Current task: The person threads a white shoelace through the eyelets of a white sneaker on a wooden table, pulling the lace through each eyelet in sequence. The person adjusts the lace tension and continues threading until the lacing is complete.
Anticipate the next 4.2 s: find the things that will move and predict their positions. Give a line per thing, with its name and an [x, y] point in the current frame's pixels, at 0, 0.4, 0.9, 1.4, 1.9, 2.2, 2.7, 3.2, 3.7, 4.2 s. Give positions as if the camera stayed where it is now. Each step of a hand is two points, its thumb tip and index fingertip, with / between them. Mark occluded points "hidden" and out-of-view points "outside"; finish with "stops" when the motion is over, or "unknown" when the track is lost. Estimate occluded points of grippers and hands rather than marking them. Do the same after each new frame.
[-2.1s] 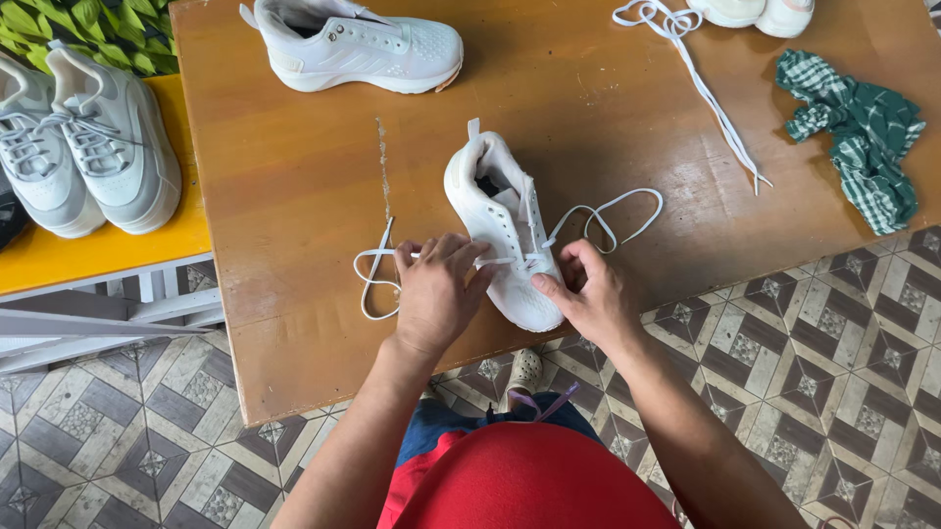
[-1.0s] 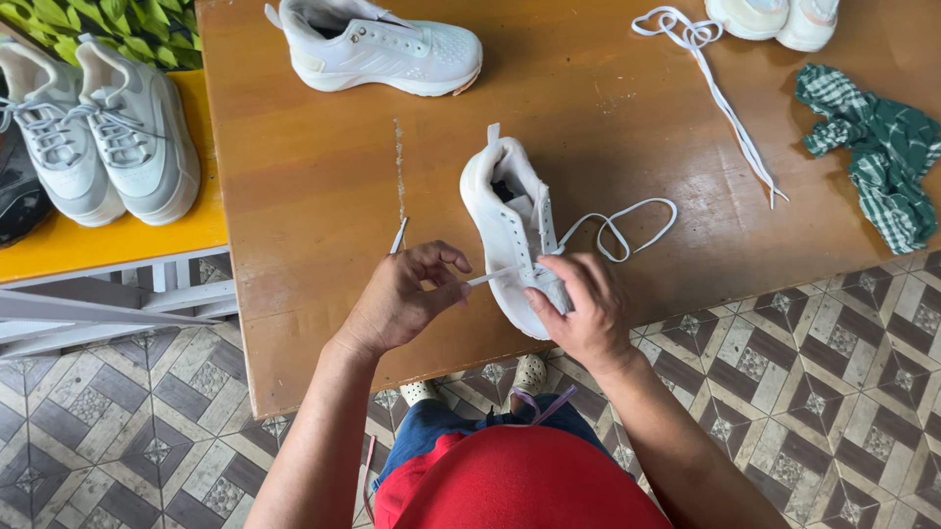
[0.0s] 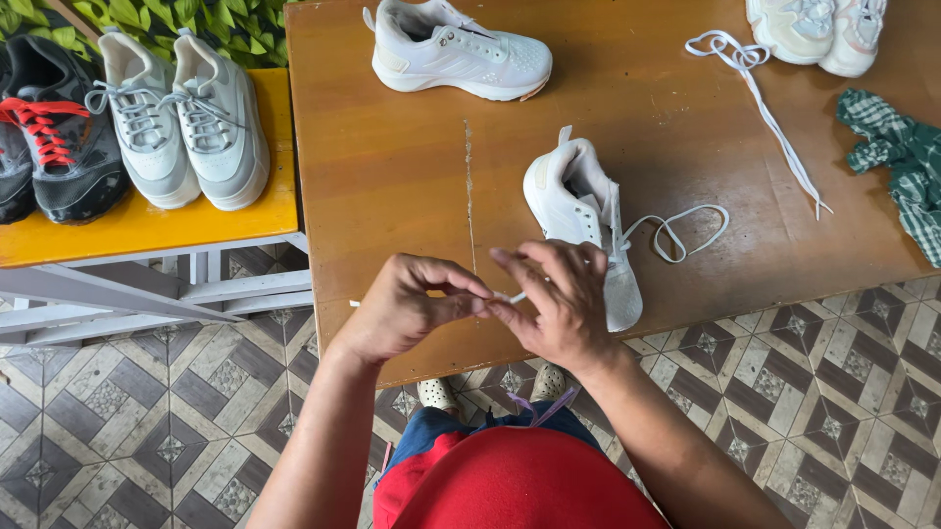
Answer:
white shoelace: [515, 298] [547, 269] [540, 284] [551, 270] [571, 281] [590, 269] [630, 253] [619, 244] stops
left hand: [477, 305]/[485, 295] [473, 312]/[482, 306] [518, 298]/[536, 292] [530, 278]/[541, 277] [551, 307]/[556, 299] [579, 300]/[572, 293] [616, 272]/[611, 267] [617, 247]/[609, 245] [616, 257]/[613, 250] [616, 246]/[612, 244]
right hand: [489, 302]/[502, 255] [554, 262]/[546, 248] [538, 282]/[528, 267] [540, 294]/[533, 285] [563, 299]/[564, 284] [581, 292]/[582, 290] [651, 246]/[642, 249] [620, 247]/[635, 238] [628, 254]/[626, 242] [636, 245]/[627, 235]

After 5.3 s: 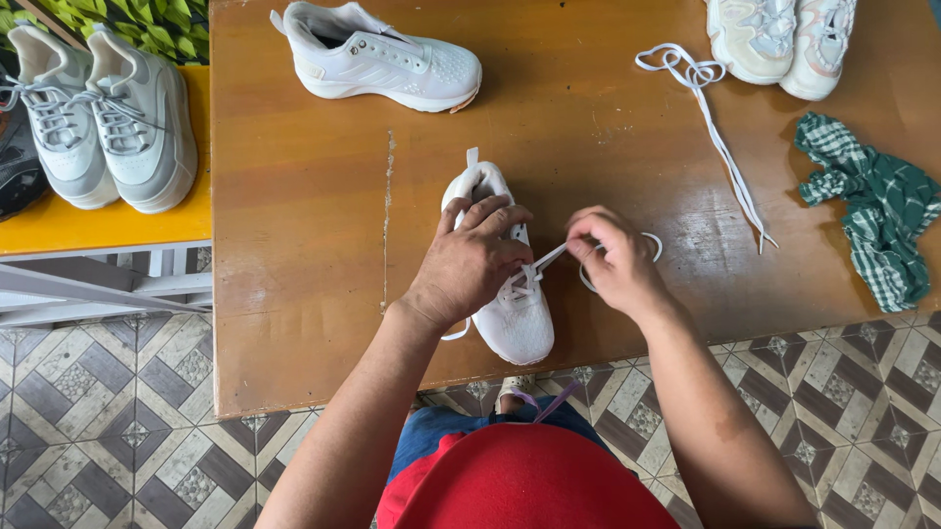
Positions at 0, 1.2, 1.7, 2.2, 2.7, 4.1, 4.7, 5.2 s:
white shoelace: [541, 264] [538, 269] [562, 252] [529, 271] [527, 274] [539, 261] [585, 231] [566, 251]
left hand: [519, 272]/[525, 266] [516, 269]/[522, 260] [521, 269]/[527, 258] [503, 303]/[500, 288] [501, 283]/[492, 271] [495, 254]/[504, 220] [513, 240]/[528, 196] [505, 243]/[509, 210]
right hand: [572, 242]/[578, 238] [535, 269]/[544, 260] [618, 206]/[628, 201] [536, 270]/[547, 264] [541, 268]/[551, 264] [544, 254]/[547, 252] [520, 297]/[548, 243] [562, 283]/[566, 270]

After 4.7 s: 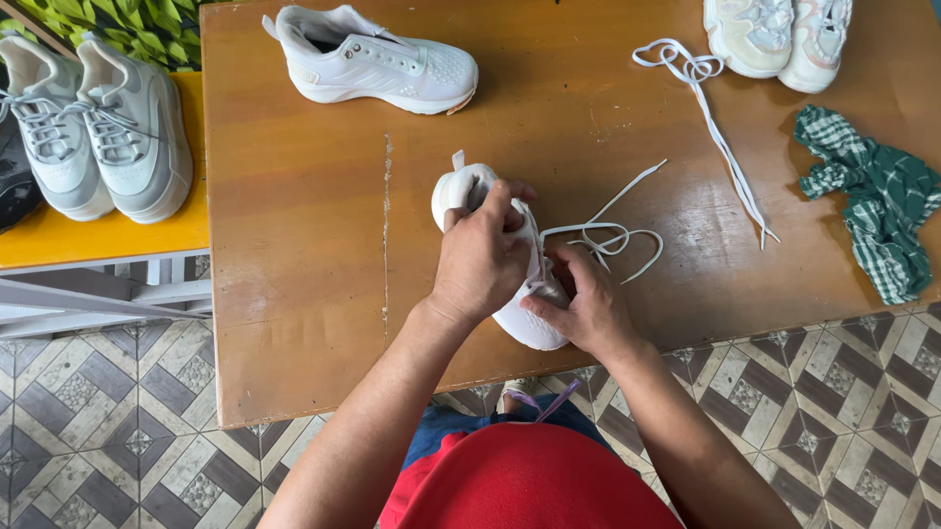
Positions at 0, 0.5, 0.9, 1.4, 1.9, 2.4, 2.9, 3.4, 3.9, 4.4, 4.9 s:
white shoelace: [585, 235] [566, 255] [609, 263] [519, 245] [386, 281] [418, 285] [526, 303] [585, 281] [563, 273] [550, 297] [522, 282]
left hand: [513, 246]/[527, 200] [504, 248]/[508, 215] [581, 304]/[585, 285] [394, 246]/[402, 265] [241, 272]/[263, 293] [335, 265]/[316, 268] [511, 306]/[514, 316] [581, 309]/[576, 327] [470, 323]/[470, 330] [509, 321]/[502, 316] [509, 309]/[503, 306]
right hand: [520, 302]/[548, 247] [563, 287]/[566, 273] [616, 280]/[621, 275] [603, 226]/[610, 220] [449, 258]/[441, 235] [475, 298]/[476, 302] [565, 317]/[565, 325] [618, 306]/[614, 308] [614, 248]/[611, 248] [574, 297]/[576, 301] [530, 299]/[533, 283]

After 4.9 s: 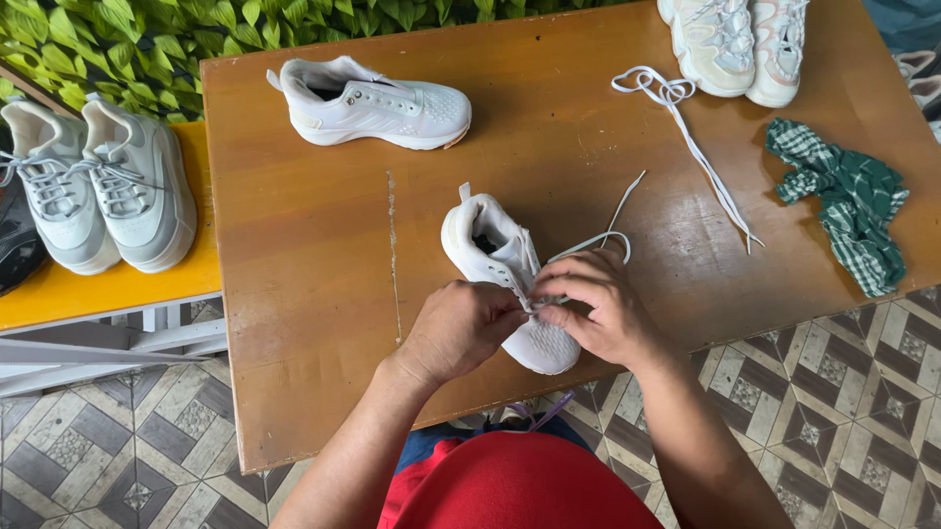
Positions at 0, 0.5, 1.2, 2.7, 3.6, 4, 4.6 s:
white shoelace: [534, 294] [547, 286] [520, 302] [526, 296] [540, 277] [536, 274] [541, 265]
left hand: [521, 320]/[515, 318] [502, 296]/[519, 275] [496, 307]/[495, 301] [371, 275]/[378, 278] [461, 287]/[458, 283] [363, 290]/[356, 283] [506, 296]/[501, 293]
right hand: [540, 309]/[542, 294] [553, 296]/[560, 294] [523, 304]/[527, 298] [527, 315]/[538, 257] [543, 291]/[591, 289] [544, 285]/[569, 273] [545, 288]/[556, 231]

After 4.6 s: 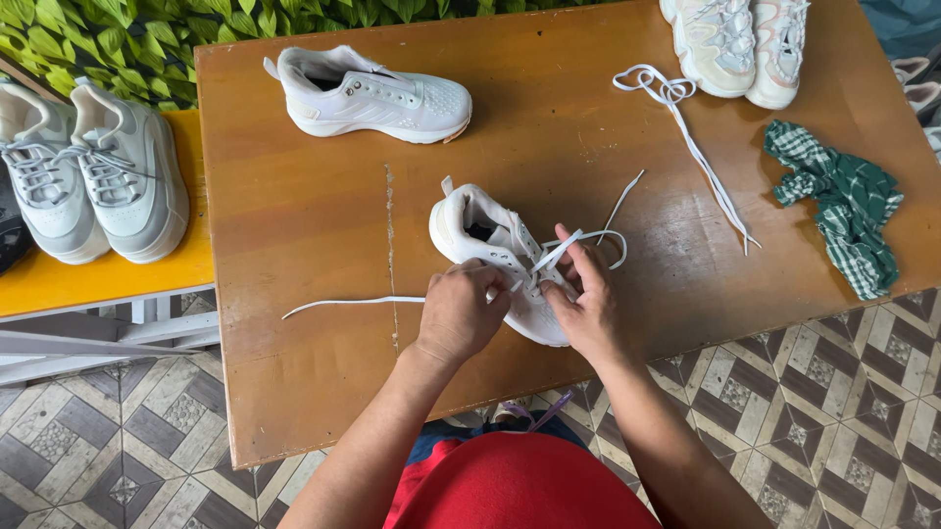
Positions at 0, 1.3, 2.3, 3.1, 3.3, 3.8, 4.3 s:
white shoelace: [543, 264] [522, 279] [525, 274] [505, 284] [504, 283] [523, 282] [524, 277]
left hand: [507, 295]/[502, 292] [395, 331]/[392, 330] [494, 295]/[482, 292] [411, 302]/[399, 312] [431, 300]/[419, 301] [507, 285]/[502, 282] [499, 281]/[494, 287]
right hand: [546, 288]/[559, 231] [545, 277]/[554, 256] [539, 281]/[546, 243] [516, 288]/[520, 263] [528, 281]/[526, 271] [533, 276]/[528, 268] [543, 278]/[535, 264]

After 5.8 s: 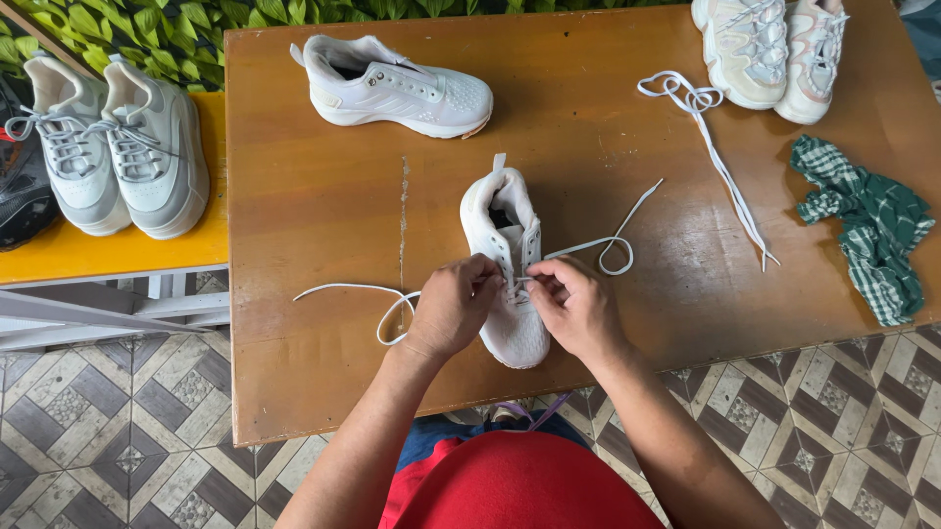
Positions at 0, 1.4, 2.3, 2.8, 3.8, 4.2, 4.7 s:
white shoelace: [518, 281] [520, 280] [525, 282] [516, 282] [498, 281] [504, 290] [457, 312]
left hand: [498, 280]/[493, 277] [499, 280]/[492, 278] [503, 285]/[499, 280] [479, 269]/[480, 273] [469, 293]/[471, 279] [460, 355]/[468, 345] [328, 384]/[352, 373]
right hand: [531, 284]/[532, 272] [529, 282]/[533, 280] [538, 275]/[538, 281] [527, 280]/[527, 268] [502, 301]/[495, 265] [476, 326]/[453, 294] [391, 352]/[375, 319]

